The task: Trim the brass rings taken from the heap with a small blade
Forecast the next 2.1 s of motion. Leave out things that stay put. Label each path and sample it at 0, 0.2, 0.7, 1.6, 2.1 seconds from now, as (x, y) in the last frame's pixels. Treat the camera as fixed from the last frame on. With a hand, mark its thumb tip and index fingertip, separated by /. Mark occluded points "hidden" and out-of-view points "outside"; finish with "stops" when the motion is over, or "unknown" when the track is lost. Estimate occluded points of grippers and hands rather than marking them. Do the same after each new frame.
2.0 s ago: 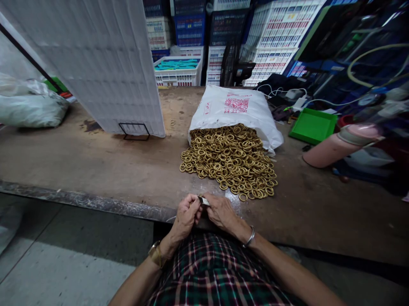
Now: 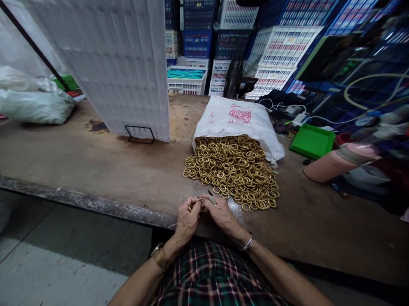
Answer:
small blade with white handle: (212, 197) (211, 196) (209, 197) (204, 202) (214, 192)
brass ring: (201, 201) (202, 202) (200, 204) (202, 211) hidden
left hand: (204, 201)/(203, 205) (204, 204)/(204, 208) (198, 203)/(198, 208) (203, 212)/(202, 220) (197, 205)/(198, 205)
right hand: (203, 199)/(200, 205) (204, 197)/(207, 207) (203, 198)/(204, 206) (208, 209)/(204, 206) (220, 194)/(217, 192)

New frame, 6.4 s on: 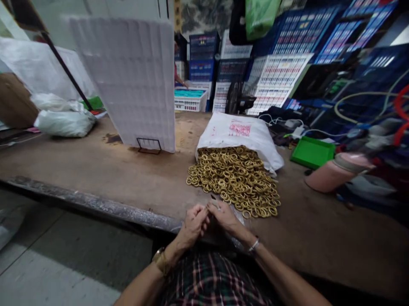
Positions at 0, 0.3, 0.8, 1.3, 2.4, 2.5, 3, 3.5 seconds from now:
small blade with white handle: (213, 206) (221, 209) (213, 215) (214, 215) (222, 200) (222, 201) (222, 199) (218, 202)
brass ring: hidden hidden hidden hidden hidden (217, 200) (212, 208) (209, 208)
left hand: (209, 208)/(208, 217) (210, 209)/(208, 218) (211, 210)/(210, 218) (212, 210)/(210, 218) (206, 207)/(204, 211) (208, 206)/(206, 210) (211, 210)/(215, 210) (210, 207)/(210, 214)
right hand: (208, 204)/(210, 214) (216, 207)/(216, 215) (219, 221)/(212, 219) (220, 222)/(211, 217) (225, 203)/(220, 201) (223, 201)/(219, 203) (213, 203)/(213, 205) (210, 203)/(210, 211)

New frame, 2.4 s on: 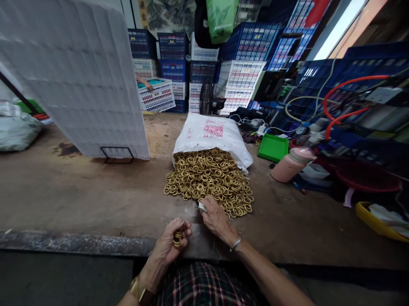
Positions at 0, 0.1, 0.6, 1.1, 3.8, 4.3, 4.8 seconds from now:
small blade with white handle: (201, 206) (201, 207) (201, 207) (196, 210) (207, 211) (206, 213) (205, 216)
brass ring: hidden (196, 207) (191, 218) (188, 219) hidden hidden hidden
left hand: (184, 219)/(183, 223) (186, 218)/(185, 222) (190, 221)/(194, 220) (188, 219)/(189, 226) unknown
right hand: (204, 208)/(199, 207) (202, 208)/(199, 210) (191, 213)/(192, 215) (188, 214)/(190, 221) (212, 215)/(204, 209) unknown

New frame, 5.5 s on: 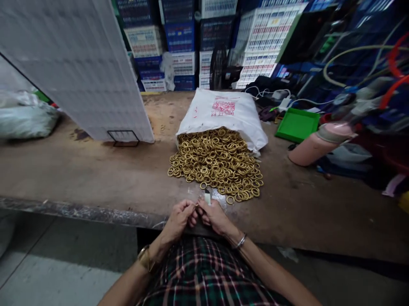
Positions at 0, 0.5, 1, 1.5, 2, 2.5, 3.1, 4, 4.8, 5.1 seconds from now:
small blade with white handle: (207, 197) (206, 197) (205, 200) (199, 211) (204, 187) (205, 189) (202, 196) (197, 207) (232, 200) (227, 200)
brass ring: (197, 205) (196, 206) (194, 207) (192, 210) (187, 211) (182, 215) hidden hidden hidden hidden
brass ring: (203, 185) (203, 185) (203, 185) (203, 185) hidden hidden (195, 202) (194, 204) hidden hidden
brass ring: (230, 200) (230, 200) (230, 200) (230, 200) (230, 200) (230, 200) (230, 200) (230, 200) (216, 203) (211, 204)
left hand: (197, 203)/(197, 210) (195, 206)/(197, 211) (194, 207)/(195, 213) (193, 208)/(193, 213) (188, 206)/(189, 212) (187, 202)/(187, 208) (195, 205)/(196, 210) (192, 203)/(192, 211) (192, 205)/(195, 206) (192, 205)/(191, 212)
right hand: (197, 198)/(200, 209) (196, 199)/(199, 210) (196, 200)/(197, 211) (204, 215)/(197, 213) (206, 189)/(204, 184) (204, 190)/(204, 189) (195, 198)/(198, 203) (203, 212)/(197, 211) (231, 203)/(231, 196) (226, 202)/(227, 199)

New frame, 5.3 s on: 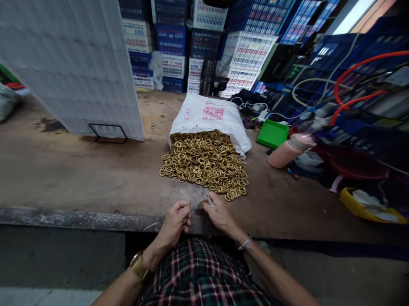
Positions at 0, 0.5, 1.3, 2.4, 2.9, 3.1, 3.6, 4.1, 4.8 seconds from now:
small blade with white handle: (208, 198) (193, 201) (189, 208) (198, 182) (196, 193) (192, 194) (188, 204) (187, 199) (195, 179)
brass ring: (201, 204) (184, 209) (185, 205) hidden hidden hidden hidden hidden hidden
left hand: (191, 205)/(189, 206) (187, 210)/(188, 214) (185, 204)/(184, 210) (178, 204)/(177, 207) (183, 199)/(184, 203) (185, 202)/(185, 208) (180, 201)/(182, 208) (186, 205)/(185, 214) (175, 202)/(176, 208)
right hand: (203, 202)/(205, 204) (186, 204)/(189, 209) (195, 214)/(189, 212) (203, 185)/(201, 183) (188, 197)/(188, 199) (185, 198)/(186, 201) (191, 208)/(186, 209) (191, 206)/(186, 204) (195, 181)/(194, 180)

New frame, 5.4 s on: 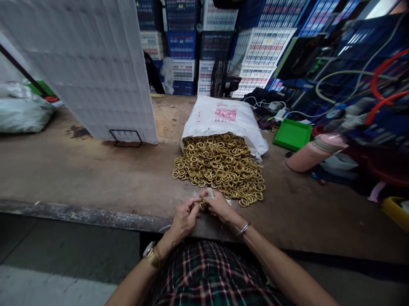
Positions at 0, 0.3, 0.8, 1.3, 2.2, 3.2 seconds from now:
small blade with white handle: (210, 192) (209, 192) (208, 191) (204, 193) (196, 202) (201, 209)
brass ring: (202, 204) (201, 206) (198, 202) (195, 200) (191, 201) (186, 205)
left hand: (201, 206)/(203, 201) (199, 204)/(201, 204) (198, 204)/(201, 206) (195, 200)/(194, 207) (191, 200)/(190, 205) (184, 205)/(186, 210)
right hand: (204, 198)/(202, 196) (200, 199)/(200, 199) (198, 195)/(201, 198) (195, 197)/(196, 202) (202, 208)/(195, 206) (197, 215)/(199, 210)

